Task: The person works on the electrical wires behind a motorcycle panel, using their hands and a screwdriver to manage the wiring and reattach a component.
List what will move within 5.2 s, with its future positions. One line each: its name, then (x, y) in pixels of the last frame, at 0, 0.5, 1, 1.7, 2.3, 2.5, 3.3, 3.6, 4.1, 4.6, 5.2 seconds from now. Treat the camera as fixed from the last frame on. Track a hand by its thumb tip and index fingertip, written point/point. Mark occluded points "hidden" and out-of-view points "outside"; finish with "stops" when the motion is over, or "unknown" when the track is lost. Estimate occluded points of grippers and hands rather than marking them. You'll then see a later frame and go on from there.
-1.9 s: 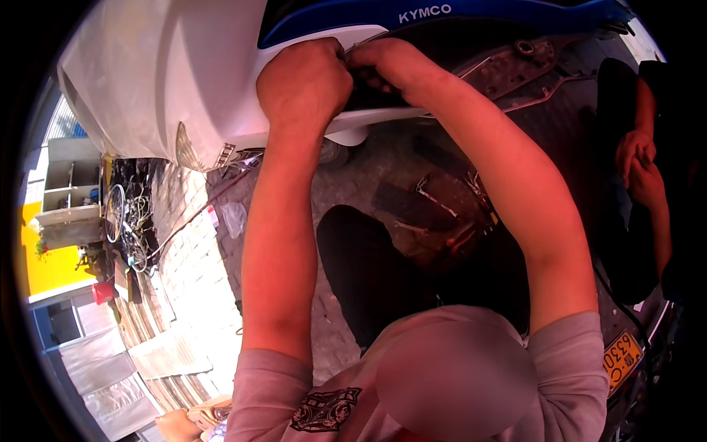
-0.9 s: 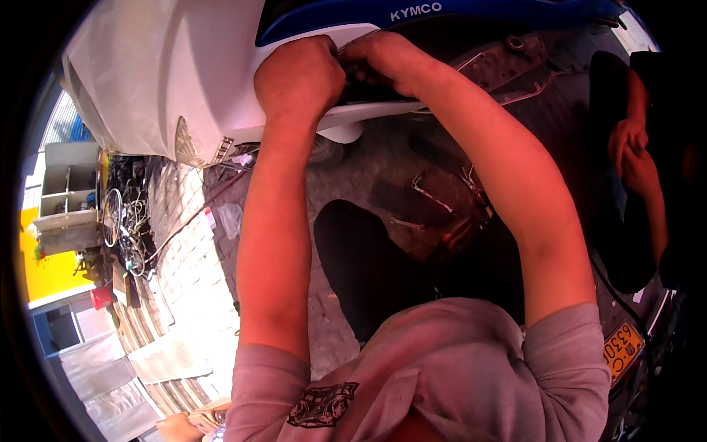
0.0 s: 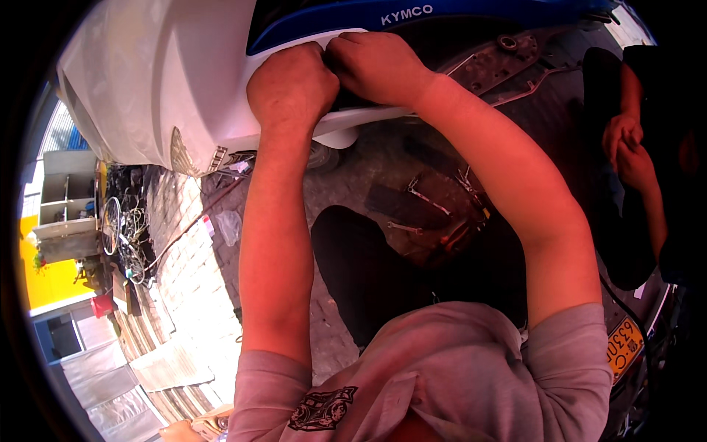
wire bundle with white connector: (333, 60) (334, 62) (333, 67) (339, 62) (344, 57) (346, 56) (338, 59) (338, 60) (338, 60) (328, 59) (340, 55)
left hand: (316, 66)/(314, 62) (321, 65)/(317, 61) (319, 74)/(316, 73) (349, 73)/(344, 72) (329, 69)/(328, 69) (328, 67)/(327, 63) (326, 63)/(320, 62) (328, 76)/(321, 71) (322, 69)/(315, 64) (316, 69)/(310, 65) (324, 57)/(314, 46)
right hand: (337, 69)/(340, 57) (344, 69)/(339, 54) (332, 70)/(332, 71) (365, 69)/(357, 57) (353, 73)/(350, 62) (346, 67)/(343, 67) (342, 72)/(339, 69) (343, 75)/(342, 68) (365, 80)/(366, 67) (443, 164)/(442, 161) (575, 175)/(587, 164)

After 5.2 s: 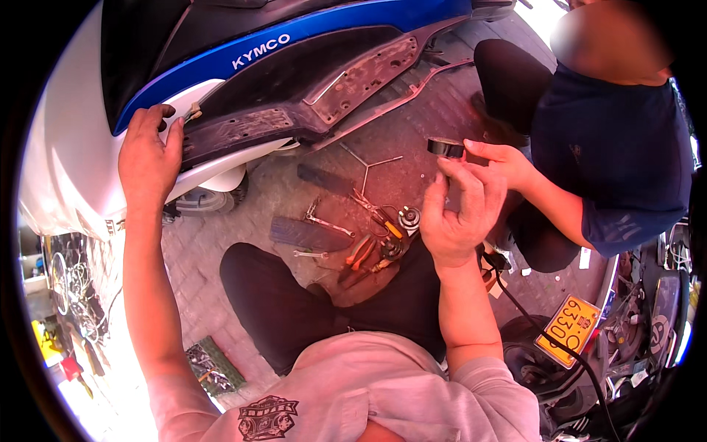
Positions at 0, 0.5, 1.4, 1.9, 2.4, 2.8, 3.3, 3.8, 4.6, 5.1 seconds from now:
black electrical tape roll: (445, 147) (434, 151) (224, 116) (217, 119) (209, 120) (210, 124) (225, 120) (217, 122) (210, 119) (202, 122)
left hand: (176, 120)/(169, 111) (178, 137)/(170, 128) (179, 126)/(186, 116) (177, 124)/(182, 106) (184, 122)/(186, 114) (181, 122)/(183, 117) (190, 129)/(192, 114) (189, 126)/(187, 121) (172, 131)/(173, 119) (172, 119)/(176, 111)
right hand: (440, 177)/(446, 162) (447, 160)/(447, 139) (218, 110)/(219, 94) (209, 121)/(217, 108) (201, 140)/(202, 122) (202, 146)/(201, 126) (214, 138)/(222, 119) (208, 141)/(211, 120) (204, 133)/(214, 115) (196, 134)/(203, 113)

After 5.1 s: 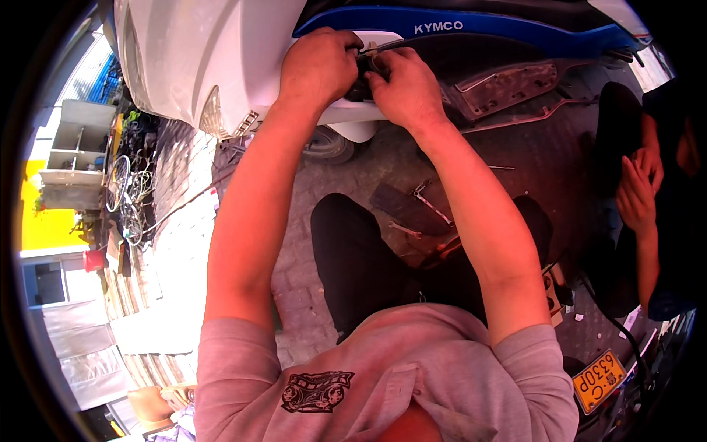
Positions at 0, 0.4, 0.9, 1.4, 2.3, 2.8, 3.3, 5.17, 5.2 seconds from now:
black electrical tape roll: (374, 66) (369, 66) (373, 68) (378, 72) (372, 62) (363, 71) (373, 69) (371, 41) (369, 41)
left hand: (351, 50)/(353, 45) (341, 56)/(351, 42) (345, 54)/(344, 49) (342, 48)/(335, 46) (379, 14)/(365, 55) outside/(358, 68) (377, 82)/(347, 70) (356, 52)/(347, 25) (355, 52)/(346, 25)
right hand: (370, 74)/(379, 58) (368, 76)/(373, 62) (370, 75)/(372, 58) (367, 78)/(372, 60) (357, 78)/(371, 52) (365, 62)/(370, 56) (371, 52)/(370, 53) (379, 72)/(380, 51) (379, 73)/(380, 49)

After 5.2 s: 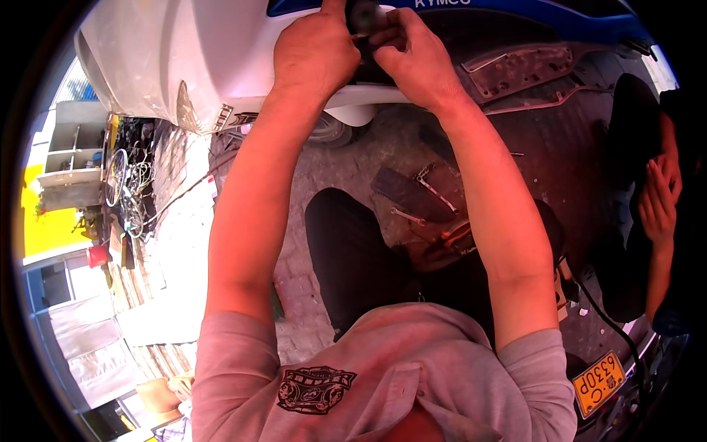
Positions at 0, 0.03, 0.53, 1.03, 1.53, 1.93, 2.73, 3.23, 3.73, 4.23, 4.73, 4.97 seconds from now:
black electrical tape roll: (363, 15) (362, 16) (376, 36) (359, 43) (360, 35) (357, 11) (363, 35) (378, 40) stops
wire bundle with white connector: (360, 36) (361, 37) (358, 26) (360, 27) (365, 17) hidden hidden (364, 25) hidden hidden hidden hidden
left hand: (346, 29)/outside (345, 29)/outside (348, 33)/(342, 23) (336, 43)/(353, 30) (366, 59)/(355, 18) (363, 20)/outside (346, 34)/(346, 26) (355, 27)/(355, 22) (354, 12)/(343, 12) (365, 45)/(359, 1) (365, 45)/(353, 9) (348, 43)/(349, 32)
right hand: (373, 50)/(374, 26) (374, 52)/(374, 24) (376, 58)/(375, 41) (342, 55)/(349, 57) (366, 30)/outside (375, 41)/(375, 31) (371, 29)/(373, 18) (367, 51)/(379, 36) (368, 58)/(368, 32) (375, 35)/(365, 13) (380, 28)/(382, 26) (379, 27)/(379, 27)

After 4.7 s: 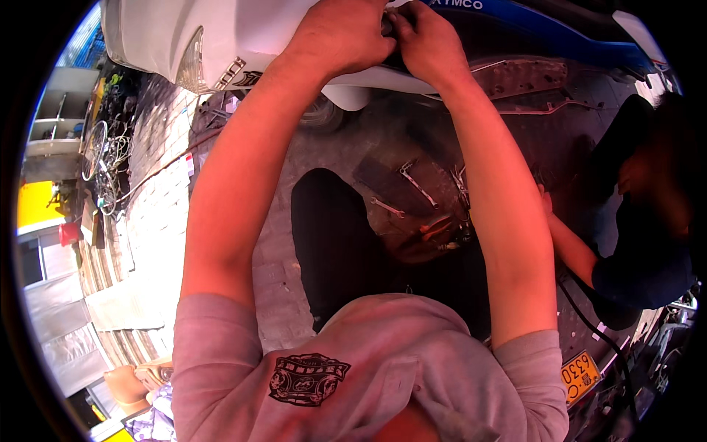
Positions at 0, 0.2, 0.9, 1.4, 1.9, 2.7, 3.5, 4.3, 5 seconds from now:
black electrical tape roll: (395, 22) (395, 22) (394, 21) (387, 13) hidden hidden outside (392, 24) (376, 30)
wire bundle with white connector: hidden hidden hidden hidden hidden hidden (417, 11) (385, 10) (368, 15)
left hand: (386, 28)/outside (370, 22)/(373, 12) (385, 17)/(395, 10) (371, 8)/outside outside (386, 3)/(381, 1) (392, 24)/(396, 17) outside (363, 11)/(359, 8)
right hand: (400, 15)/(401, 15) (399, 15)/(398, 15) (389, 24)/(393, 22) (389, 26)/(423, 3) (383, 25)/(387, 15) (358, 36)/(361, 28) (424, 25)/(422, 1) (386, 39)/(388, 21) (366, 41)/(370, 28)

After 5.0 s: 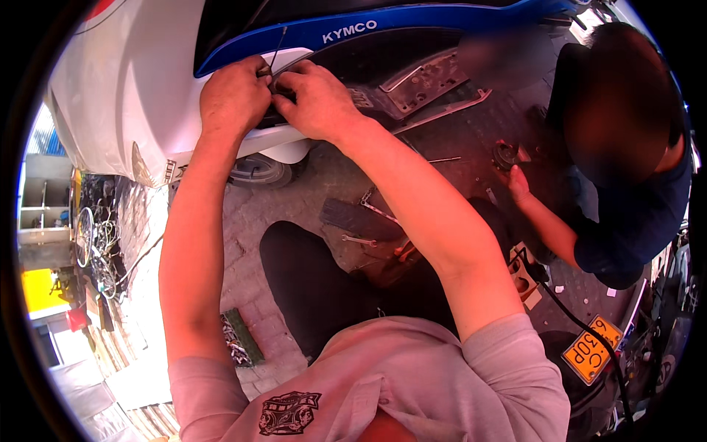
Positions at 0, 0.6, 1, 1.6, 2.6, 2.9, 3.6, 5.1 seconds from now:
black electrical tape roll: (284, 86) hidden hidden (391, 192) hidden hidden (399, 211) hidden
wire bundle with white connector: (271, 76) (262, 74) (260, 70) (278, 75) hidden hidden hidden (253, 65)
short thin wire piece: hidden hidden hidden hidden hidden hidden (375, 244) (387, 165)
left hand: (264, 75)/(262, 72) (258, 75)/(255, 69) (258, 72)/(255, 65) (272, 76)/(270, 68) (371, 145)/(368, 128) (372, 160)/(371, 149) (375, 183)/(371, 178) (391, 159)/(395, 160)
right hand: (275, 102)/(277, 87) (266, 98)/(277, 79) (264, 94)/(261, 88) (391, 171)/(384, 175) (403, 223)/(417, 214) (406, 226)/(416, 213) (377, 256)/(378, 256) (393, 170)/(394, 172)

